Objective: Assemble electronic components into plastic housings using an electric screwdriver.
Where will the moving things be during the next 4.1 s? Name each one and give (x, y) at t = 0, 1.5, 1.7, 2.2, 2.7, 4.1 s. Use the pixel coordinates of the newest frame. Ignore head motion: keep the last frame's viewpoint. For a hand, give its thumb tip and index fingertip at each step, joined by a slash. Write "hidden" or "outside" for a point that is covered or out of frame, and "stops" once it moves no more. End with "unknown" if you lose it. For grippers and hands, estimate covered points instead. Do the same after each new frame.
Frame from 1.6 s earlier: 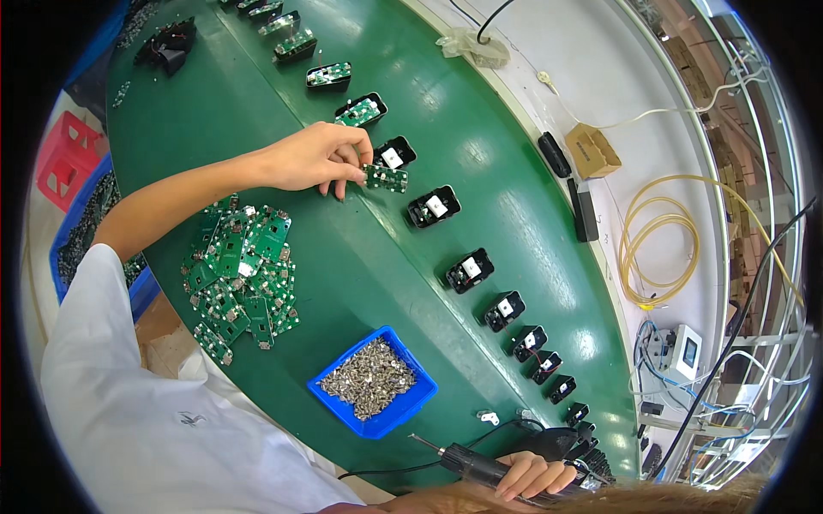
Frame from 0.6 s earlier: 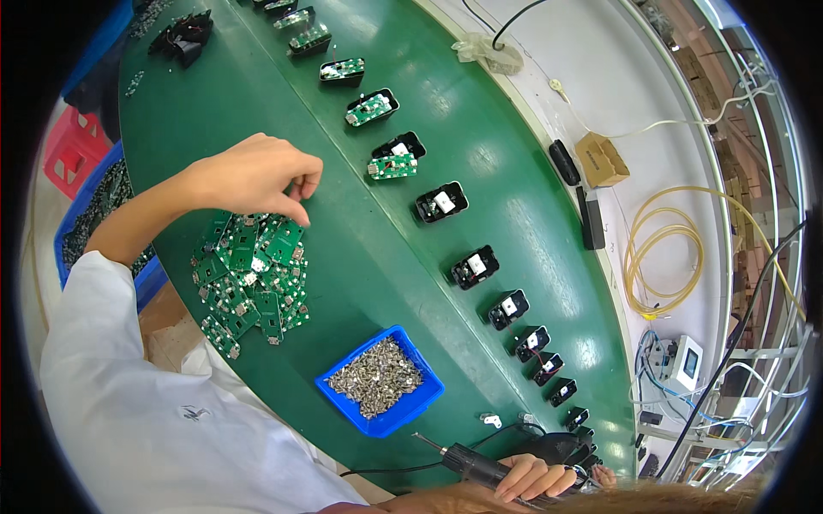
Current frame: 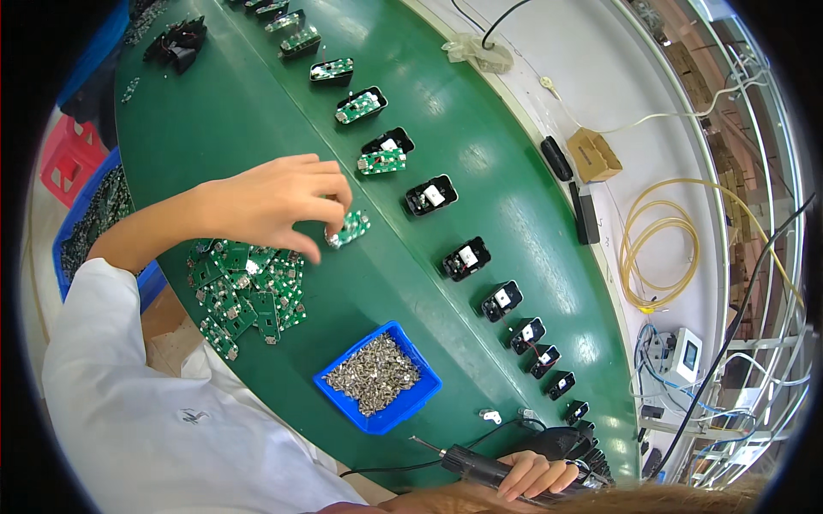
black electric screwdriver: (489, 470) (496, 479) (511, 480) (500, 502) (479, 511) (542, 460)
green circuit board: (347, 229) (421, 185) stops
left hand: (314, 257)/(323, 230) (395, 203)/(445, 174) (390, 263)/(438, 231) (363, 450)/(387, 423) (357, 456)/(348, 440) (345, 281)/(347, 275)
right hand: (564, 486)/(553, 485) (568, 493)/(554, 492) outside/(563, 493) outside outside (629, 492)/(595, 497)

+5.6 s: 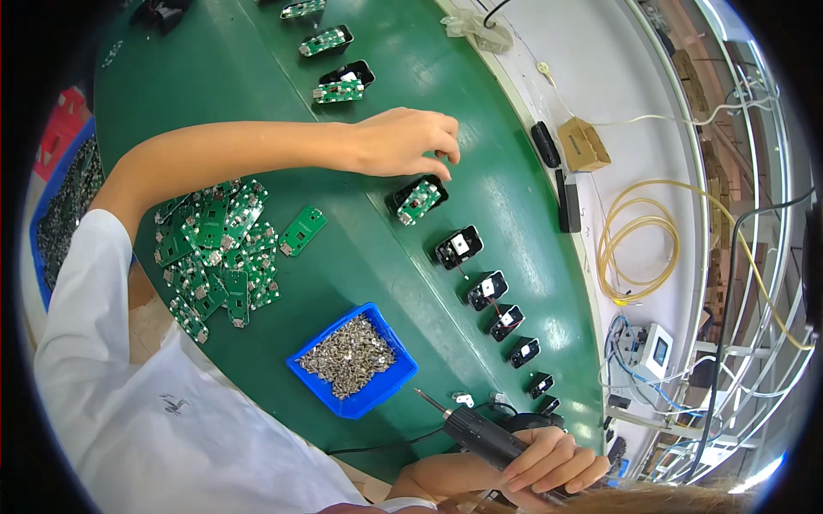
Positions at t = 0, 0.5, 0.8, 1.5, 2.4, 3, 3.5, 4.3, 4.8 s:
black electric screwdriver: (508, 452) (555, 264) (545, 254) (539, 228) (544, 214) (534, 407) (528, 421) (551, 277) (530, 270)
left hand: (445, 179)/(445, 165) (321, 368)/(316, 363) (332, 368)/(327, 364) (330, 370)/(324, 366) (361, 368)/(371, 363) (371, 355)/(384, 347) (379, 384)/(388, 372) (344, 370)/(370, 352) (344, 371)/(379, 347)
right hand: (588, 495)/(554, 495) (628, 297)/(581, 241) (616, 275)/(569, 230) (613, 227)/(563, 196) (614, 220)/(561, 195) (647, 445)/(611, 422) (636, 455)/(600, 435) (610, 291)/(574, 254) (578, 303)/(544, 251)

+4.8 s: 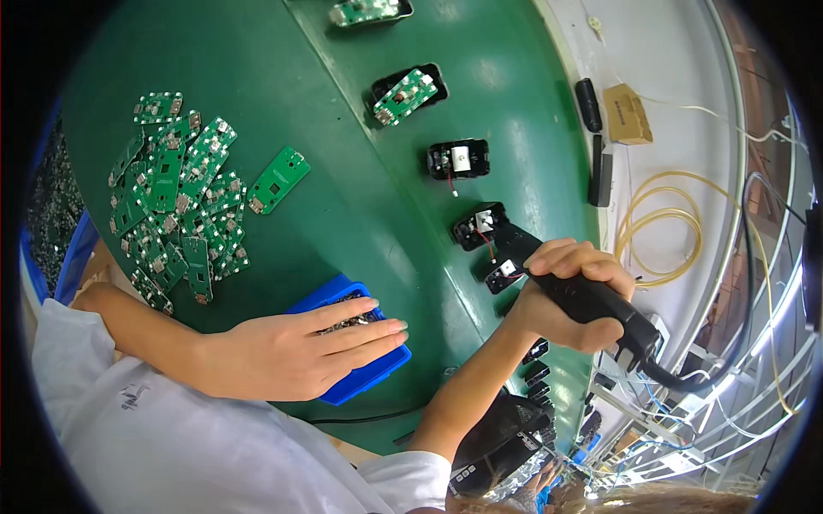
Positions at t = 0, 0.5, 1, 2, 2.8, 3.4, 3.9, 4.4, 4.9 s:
black electric screwdriver: (572, 289) (568, 271) (589, 319) (493, 475) (472, 468) (493, 466) (509, 466) (503, 458) (489, 466)
green circuit board: (279, 179) (279, 179) (279, 179) (279, 179) (279, 179) (279, 179) (279, 179) (380, 175) (444, 136)
left hand: (333, 367)/(375, 342) (332, 359)/(380, 331) (337, 347)/(374, 324) (358, 411)/(374, 395) (361, 450)/(375, 430) unknown
right hand: (619, 349)/(591, 265) (603, 300)/(577, 239) (662, 369)/(642, 327) outside outside outside outside (534, 452)/(525, 467) (509, 453)/(511, 465)

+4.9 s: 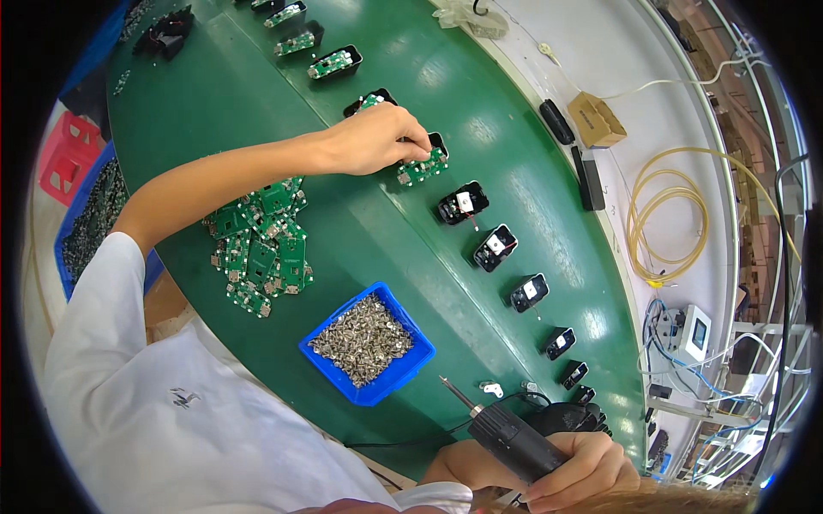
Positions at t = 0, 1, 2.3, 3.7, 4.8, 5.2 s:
black electric screwdriver: (530, 454) (537, 448) (571, 231) (563, 207) (576, 240) (548, 446)
green circuit board: (423, 166) hidden (375, 132) stops
green circuit board: hidden (424, 225) (423, 159) stops
left hand: (421, 157)/(420, 153) (453, 227)/(446, 217) (329, 364)/(327, 358) unknown
right hand: (548, 434)/(554, 448) (594, 426)/(573, 448) (640, 244)/(593, 202) (638, 212)/(582, 177) (669, 241)/(646, 214) (657, 479)/(633, 502)

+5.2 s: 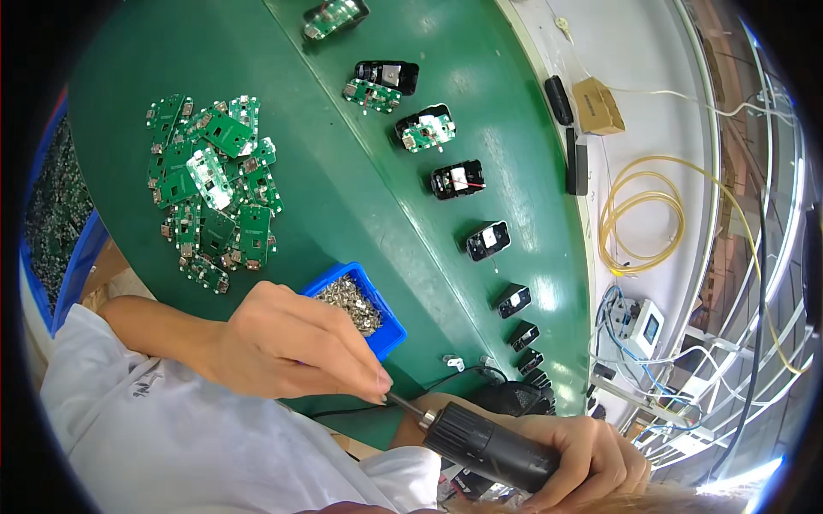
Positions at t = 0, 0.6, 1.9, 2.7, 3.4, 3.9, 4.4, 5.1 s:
black electric screwdriver: (517, 459) (506, 447) (570, 270) (582, 301) (509, 437) (502, 431) (537, 442) (538, 453)
left hand: (365, 391)/(375, 386) (365, 394)/(363, 388) (339, 342)/(356, 329) (335, 345)/(360, 334) (350, 383)/(372, 379) (358, 386)/(371, 382) (268, 198)/(271, 184) (466, 135)/(457, 127)
right hand: (606, 503)/outside (631, 484)/(599, 505) (623, 273)/(604, 256) (657, 343)/(636, 310) (584, 465)/(556, 475) (573, 469)/(556, 473) (603, 498)/(596, 481) (586, 513)/(586, 498)

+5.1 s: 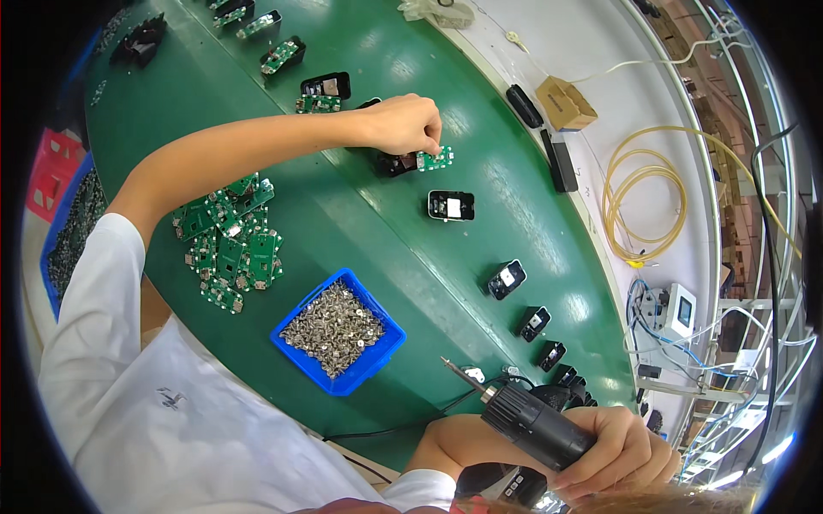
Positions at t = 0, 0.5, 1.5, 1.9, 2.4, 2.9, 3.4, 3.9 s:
black electric screwdriver: (553, 436) (544, 430) (539, 424) (538, 425) (539, 420) (549, 423) (546, 427) (544, 431)
green circuit board: (435, 158) (427, 157) (385, 154) (373, 140) stops
green circuit board: hidden hidden hidden hidden hidden (291, 177) (417, 187) (428, 196)
left hand: (433, 149)/(426, 145) (428, 146)/(420, 144) (393, 142)/(390, 140) (373, 131)/(375, 125) (262, 218)/(255, 187) (294, 187)/(281, 171) (430, 174)/(430, 173) (445, 186)/(441, 185)
right hand: (626, 500)/(626, 483) (623, 511)/(619, 494) (638, 476)/(601, 489) (613, 504)/(614, 480) (621, 496)/(618, 476) (625, 502)/(625, 483) (632, 492)/(597, 499) (601, 511)/(614, 490)

